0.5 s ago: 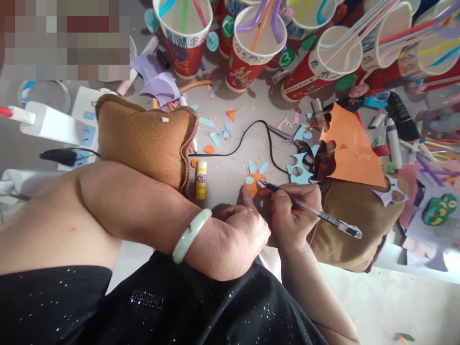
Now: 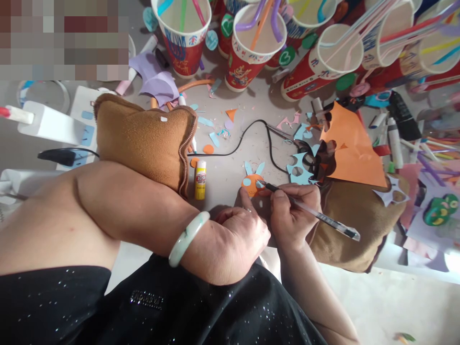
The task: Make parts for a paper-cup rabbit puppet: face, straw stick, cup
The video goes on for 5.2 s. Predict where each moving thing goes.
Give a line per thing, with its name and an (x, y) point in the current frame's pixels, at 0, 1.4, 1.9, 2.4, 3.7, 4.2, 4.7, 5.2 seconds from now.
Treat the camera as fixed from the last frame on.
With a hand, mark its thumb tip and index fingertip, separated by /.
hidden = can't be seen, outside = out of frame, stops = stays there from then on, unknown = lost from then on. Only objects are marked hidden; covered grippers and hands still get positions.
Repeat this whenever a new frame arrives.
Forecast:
black and clear pen: (309, 210) (292, 221) (290, 220) (290, 220) (301, 218) (298, 217) (301, 219) (300, 220)
right hand: (275, 191)/(279, 192) (264, 197)/(267, 199) (264, 196)/(266, 198) (264, 197)/(267, 199) (272, 192)/(272, 187) (268, 193)/(271, 187) (269, 195)/(272, 193) (269, 195)/(272, 193)

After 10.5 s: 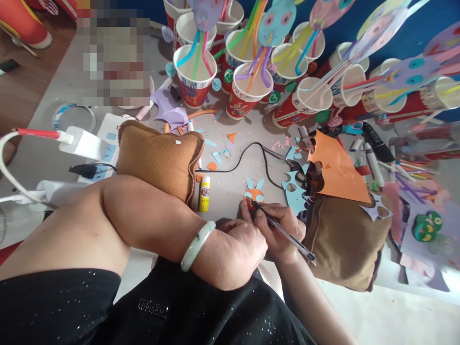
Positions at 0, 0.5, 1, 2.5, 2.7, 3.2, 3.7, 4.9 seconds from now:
black and clear pen: (282, 230) (283, 230) (284, 230) (294, 234) (294, 233) (302, 237) (288, 233) (282, 230)
right hand: (258, 208)/(263, 212) (258, 208)/(263, 210) (260, 208)/(264, 210) (271, 210)/(273, 213) (272, 210)/(273, 213) (280, 211)/(284, 219) (263, 212)/(266, 214) (260, 210)/(262, 213)

